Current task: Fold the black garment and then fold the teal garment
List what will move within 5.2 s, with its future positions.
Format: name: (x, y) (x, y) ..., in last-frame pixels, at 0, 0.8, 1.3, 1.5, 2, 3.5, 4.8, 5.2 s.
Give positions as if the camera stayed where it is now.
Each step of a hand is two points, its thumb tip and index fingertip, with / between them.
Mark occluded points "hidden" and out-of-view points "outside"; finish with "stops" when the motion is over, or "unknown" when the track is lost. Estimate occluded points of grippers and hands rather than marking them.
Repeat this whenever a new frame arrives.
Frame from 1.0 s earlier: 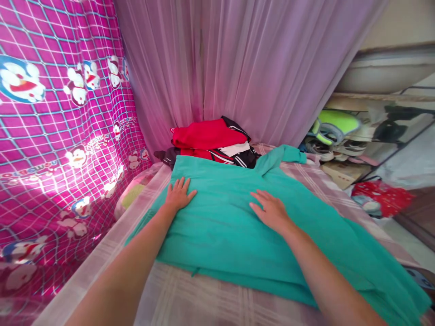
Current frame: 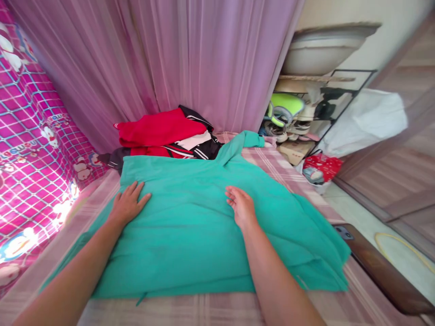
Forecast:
right hand: (233, 188)/(227, 186) (257, 186)/(265, 182) (265, 177)/(267, 178) (255, 166)/(257, 167) (252, 169)/(256, 163) (291, 196)/(289, 189) (298, 190)/(293, 189) (299, 198)/(298, 197)

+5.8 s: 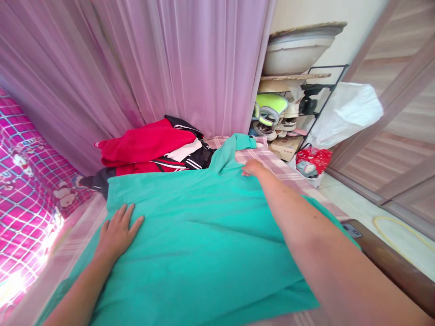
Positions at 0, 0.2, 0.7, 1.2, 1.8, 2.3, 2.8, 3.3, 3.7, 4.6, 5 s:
teal long-sleeved garment: (196, 234) (195, 233) (195, 235) (195, 235) (195, 235) (205, 234) (198, 242) (202, 240) stops
right hand: (240, 168)/(243, 168) (241, 166)/(243, 164) (265, 196)/(266, 184) (299, 229)/(291, 215) (346, 297)/(313, 280) (336, 273)/(314, 265) (341, 283)/(309, 267) (255, 265)/(248, 238) (272, 248)/(265, 224) (207, 240)/(202, 228) (199, 269)/(193, 245)

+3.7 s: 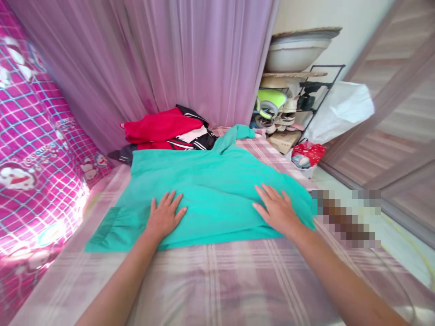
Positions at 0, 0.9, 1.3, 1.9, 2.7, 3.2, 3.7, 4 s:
left hand: (185, 208)/(183, 195) (149, 211)/(147, 200) (150, 210)/(148, 197) (205, 207)/(204, 194) (209, 210)/(209, 195) stops
right hand: (255, 202)/(252, 189) (208, 199)/(205, 192) (202, 212)/(198, 199) (237, 210)/(234, 198) (262, 199)/(260, 191) (302, 183)/(296, 178) (284, 178)/(278, 175) (288, 168)/(285, 171)

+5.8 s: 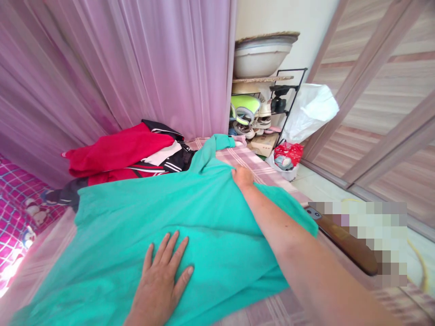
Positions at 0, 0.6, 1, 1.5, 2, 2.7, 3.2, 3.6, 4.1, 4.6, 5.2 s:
teal long-sleeved garment: (175, 239) (178, 247) (178, 247) (178, 247) (178, 247) (178, 247) (180, 250) (179, 242) (179, 245) (182, 253) (185, 260)
left hand: (187, 268)/(188, 240) (189, 263)/(188, 237) (192, 264)/(189, 237) (194, 267)/(190, 237) outside/(87, 295) (84, 323)/(90, 287) outside/(103, 304) outside/(118, 297) outside/(116, 306) outside outside
right hand: (233, 169)/(235, 168) (236, 194)/(241, 184) (208, 203)/(210, 191) (240, 245)/(237, 226) (238, 243)/(236, 225) (275, 264)/(266, 259) (282, 260)/(271, 238) (284, 246)/(281, 228) (295, 249)/(283, 229) (302, 264)/(278, 256) (293, 279)/(273, 258)

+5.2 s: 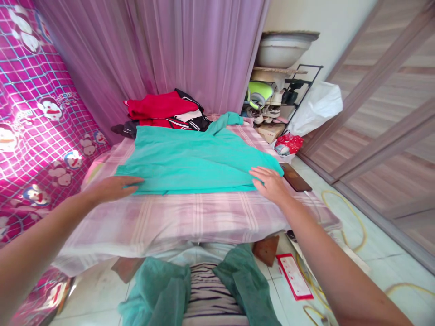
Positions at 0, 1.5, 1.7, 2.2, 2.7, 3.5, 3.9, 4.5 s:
left hand: (139, 188)/(145, 182) (186, 158)/(182, 151) (164, 165)/(162, 158) (175, 171)/(174, 163) (174, 173)/(173, 164) (176, 175)/(174, 165) (159, 177)/(156, 167) (159, 173)/(154, 166)
right hand: (253, 180)/(246, 173) (239, 171)/(240, 170) (240, 172)/(240, 168) (200, 174)/(198, 164) (248, 175)/(245, 168) (184, 170)/(181, 161) (209, 175)/(207, 165) (210, 176)/(206, 168)

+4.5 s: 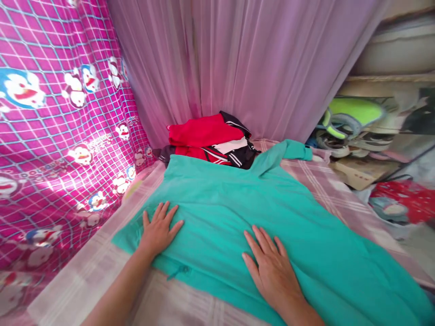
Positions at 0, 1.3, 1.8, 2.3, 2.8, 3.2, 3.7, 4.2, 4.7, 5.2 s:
teal long-sleeved garment: (238, 228) (238, 228) (238, 228) (238, 228) (238, 228) (229, 230) (225, 231) (223, 238) (217, 233) (217, 233)
left hand: (179, 220)/(177, 206) (171, 221)/(173, 209) (159, 220)/(164, 208) (158, 221)/(163, 207) (153, 228)/(160, 210) (135, 252)/(149, 239) (133, 241)/(146, 237) (132, 243)/(144, 235) (191, 222)/(194, 206) (167, 178)/(168, 172)
right hand: (246, 253)/(243, 233) (286, 271)/(286, 256) (286, 272)/(285, 256) (310, 276)/(302, 264) (328, 287)/(313, 268) outside outside/(334, 299) outside/(328, 306) (283, 259)/(283, 240) (279, 236)/(277, 227)

